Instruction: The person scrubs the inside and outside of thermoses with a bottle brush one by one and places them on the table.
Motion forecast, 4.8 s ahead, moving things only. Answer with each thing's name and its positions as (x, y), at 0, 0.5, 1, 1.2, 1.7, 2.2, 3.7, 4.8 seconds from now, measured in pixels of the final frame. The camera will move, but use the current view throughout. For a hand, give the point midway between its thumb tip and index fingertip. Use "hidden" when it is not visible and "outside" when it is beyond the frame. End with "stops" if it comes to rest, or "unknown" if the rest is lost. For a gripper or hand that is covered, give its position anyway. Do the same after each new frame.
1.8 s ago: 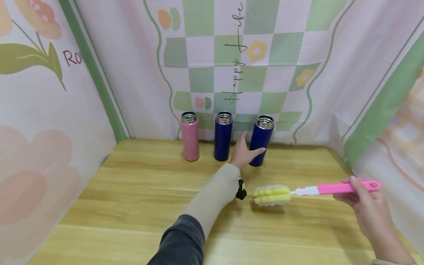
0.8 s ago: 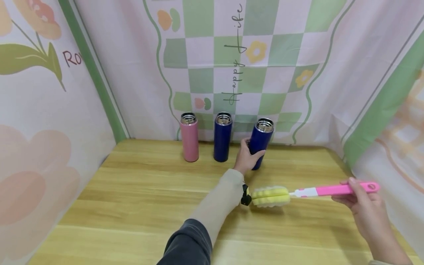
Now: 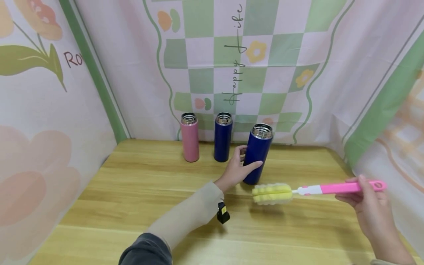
dark blue thermos: (256, 155) (242, 162) (226, 166) (223, 169) (217, 173) (217, 175) (219, 178) (224, 179)
bottle brush with pink handle and yellow sponge: (320, 190) (319, 186) (317, 181) (319, 178) (319, 172) (312, 169) (289, 171) (262, 176)
left hand: (263, 152) (250, 159) (234, 164) (231, 166) (225, 174) (222, 177) (225, 179) (231, 180)
right hand: (362, 180) (364, 176) (361, 172) (362, 169) (364, 165) (358, 160) (331, 161) (301, 167)

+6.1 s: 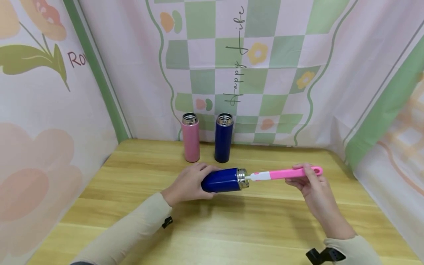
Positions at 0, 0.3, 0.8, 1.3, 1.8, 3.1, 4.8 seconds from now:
bottle brush with pink handle and yellow sponge: (265, 176) (272, 174) (279, 173) (278, 173) (269, 175) (252, 179) (285, 171)
right hand: (308, 167) (316, 165) (324, 163) (320, 165) (310, 167) (293, 169) (327, 160)

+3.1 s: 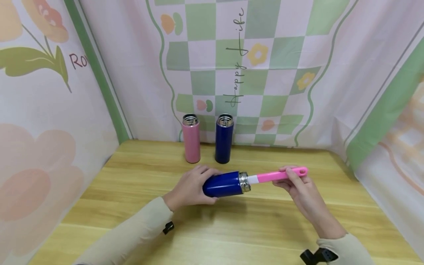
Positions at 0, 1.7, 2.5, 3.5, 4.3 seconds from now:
dark blue thermos: (223, 185) (217, 182) (213, 183) (216, 182) (215, 178)
bottle brush with pink handle and yellow sponge: (252, 180) (285, 172) (300, 173) (297, 168) (298, 176)
left hand: (229, 185) (222, 184) (220, 185) (221, 183) (220, 180)
right hand: (293, 170) (328, 161) (341, 163) (338, 163) (336, 166)

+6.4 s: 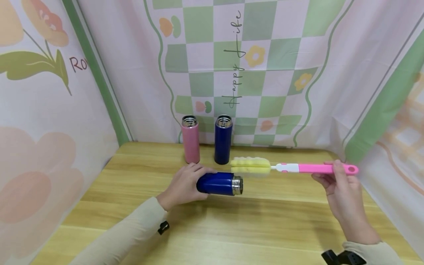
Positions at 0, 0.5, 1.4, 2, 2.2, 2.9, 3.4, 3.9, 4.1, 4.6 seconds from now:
dark blue thermos: (217, 183) (216, 180) (208, 174) (210, 179) (212, 179) (211, 173) (209, 172) (211, 179) (212, 181) (214, 183)
bottle brush with pink handle and yellow sponge: (295, 168) (297, 169) (295, 167) (290, 164) (286, 165) (280, 176) (278, 188) (279, 180) (280, 174) (286, 161)
left hand: (222, 183) (221, 181) (220, 169) (219, 167) (219, 165) (213, 159) (209, 159) (212, 165) (215, 167) (222, 173)
right hand: (337, 163) (337, 164) (337, 164) (331, 163) (329, 164) (320, 169) (316, 174) (317, 169) (320, 166) (327, 159)

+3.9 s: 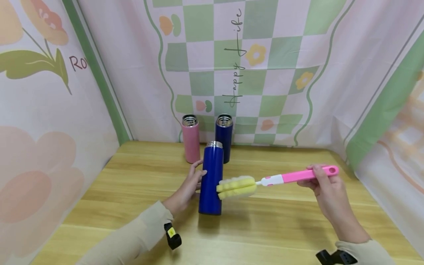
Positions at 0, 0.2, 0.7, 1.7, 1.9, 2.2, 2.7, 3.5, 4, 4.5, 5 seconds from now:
dark blue thermos: (211, 179) (212, 180) (214, 183) (216, 177) (213, 175) (210, 171) (210, 169) (214, 179) (215, 181) (218, 182) (218, 181)
bottle brush with pink handle and yellow sponge: (280, 180) (281, 174) (287, 160) (284, 165) (282, 171) (281, 180) (282, 189) (282, 181) (287, 170) (291, 162) (290, 162)
left hand: (213, 165) (215, 166) (222, 172) (219, 167) (216, 164) (212, 162) (212, 162) (218, 167) (222, 171) stops
right hand: (318, 169) (321, 165) (328, 159) (325, 162) (323, 167) (321, 171) (321, 175) (321, 171) (327, 165) (333, 162) (332, 162)

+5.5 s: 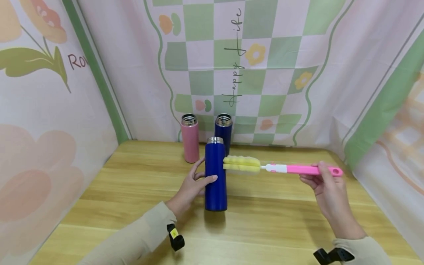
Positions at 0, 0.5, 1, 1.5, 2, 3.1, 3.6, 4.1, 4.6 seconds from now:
dark blue thermos: (215, 174) (211, 169) (208, 167) (211, 173) (212, 178) (220, 179) (216, 174) (211, 171) (211, 174)
bottle brush with pink handle and yellow sponge: (284, 169) (281, 183) (281, 188) (280, 182) (281, 173) (290, 159) (284, 170) (281, 189) (279, 187)
left hand: (218, 165) (213, 162) (209, 161) (212, 165) (219, 170) (223, 170) (216, 167) (211, 164) (215, 166)
right hand: (324, 166) (319, 173) (318, 174) (317, 170) (319, 165) (332, 160) (324, 166) (317, 175) (315, 174)

